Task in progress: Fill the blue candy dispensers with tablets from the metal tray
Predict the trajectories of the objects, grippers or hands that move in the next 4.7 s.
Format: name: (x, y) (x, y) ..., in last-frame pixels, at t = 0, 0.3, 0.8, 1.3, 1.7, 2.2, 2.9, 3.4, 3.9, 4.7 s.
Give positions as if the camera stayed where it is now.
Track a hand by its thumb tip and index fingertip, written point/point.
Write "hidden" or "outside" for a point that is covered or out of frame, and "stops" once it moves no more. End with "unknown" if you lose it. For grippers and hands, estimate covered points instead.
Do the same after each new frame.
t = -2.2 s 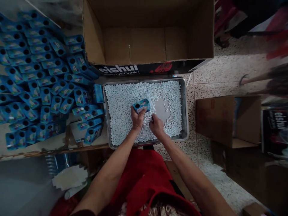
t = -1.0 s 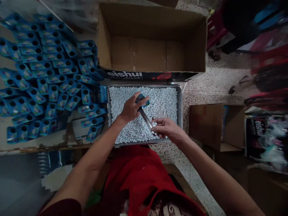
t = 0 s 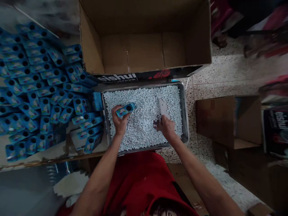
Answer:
blue candy dispenser: (126, 110) (140, 107) (135, 108) (136, 113) (136, 113) (152, 112) (136, 115) (136, 117) (124, 123) (123, 129)
narrow metal scoop: (161, 109) (150, 112) (149, 118) (148, 125) (160, 122) (155, 119) (154, 125) (152, 131) (159, 125) (148, 128)
left hand: (130, 113)/(123, 108) (143, 109)/(136, 106) (133, 108)/(134, 103) (133, 111)/(138, 107) (136, 113)/(136, 108) (152, 113)/(146, 109) (136, 115)/(136, 110) (138, 117)/(137, 112) (131, 126)/(127, 119) (127, 127)/(125, 123)
right hand: (161, 121)/(161, 120) (152, 123)/(151, 119) (158, 134)/(155, 129) (156, 139)/(154, 133) (168, 136)/(166, 131) (155, 125)/(153, 123) (165, 137)/(160, 135) (161, 144)/(158, 140) (168, 128)/(162, 126) (161, 130)/(155, 129)

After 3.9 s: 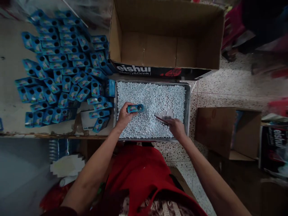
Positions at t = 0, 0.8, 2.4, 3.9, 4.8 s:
blue candy dispenser: (135, 109) (134, 113) (50, 137) (42, 131) (42, 131)
narrow metal scoop: (162, 120) (154, 117) (164, 112) (108, 92) (92, 77)
bunch of blue candy dispensers: (100, 112) (100, 112) (100, 112) (102, 106) (103, 59)
left hand: (139, 114)/(136, 108) (135, 114)/(134, 110) (60, 133)/(49, 139) (107, 114)/(89, 105) (68, 127)/(39, 129)
right hand: (171, 124)/(165, 121) (167, 120)/(160, 119) (162, 118)/(163, 117) (99, 98)/(106, 90) (83, 86)/(93, 81)

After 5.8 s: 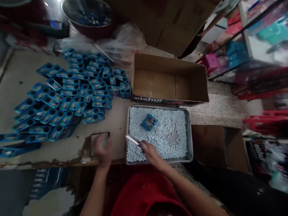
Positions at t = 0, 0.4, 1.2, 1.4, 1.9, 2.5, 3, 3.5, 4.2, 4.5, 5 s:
narrow metal scoop: (133, 140) (176, 135) (162, 127) (162, 129) (163, 134) (169, 136) (168, 136) (167, 138) (171, 132) (168, 134) (170, 136)
blue candy dispenser: (149, 122) (152, 123) (159, 124) (152, 123) (153, 127) (153, 126) (159, 124) (157, 128) (161, 125) (165, 125) (160, 127)
left hand: (120, 136)/(115, 131) (152, 127)/(149, 119) (159, 126)/(154, 122) (151, 125)/(149, 120) (147, 127)/(151, 123) (154, 128)/(150, 124) (157, 126)/(156, 122) (150, 130)/(156, 125) (162, 128)/(158, 123) (164, 127)/(161, 123) (153, 129)/(157, 124)
right hand: (140, 145)/(139, 148) (176, 140)/(174, 139) (166, 133)/(163, 131) (166, 137)/(164, 134) (169, 141)/(167, 140) (172, 146)/(170, 146) (171, 145)/(168, 140) (170, 144)/(170, 144) (173, 141)/(171, 142) (168, 140)/(167, 139) (175, 145)/(174, 144)

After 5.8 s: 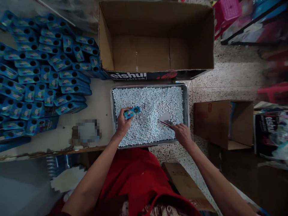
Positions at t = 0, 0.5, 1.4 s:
narrow metal scoop: (166, 124) (142, 119) (150, 121)
blue candy dispenser: (132, 112) (122, 110) (122, 111)
left hand: (134, 115)/(130, 110) (125, 113)/(120, 107) (126, 115)/(123, 109)
right hand: (174, 128)/(169, 128) (153, 121)/(149, 120) (161, 126)/(160, 128)

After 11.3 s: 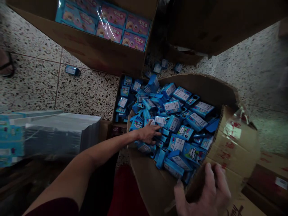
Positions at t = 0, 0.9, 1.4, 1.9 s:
large cardboard box of blue dispensers: (184, 138) (203, 148) (193, 137) (177, 139)
left hand: (152, 136)/(157, 130) (140, 121)/(132, 116) (136, 123)/(131, 120) (129, 120)/(125, 117)

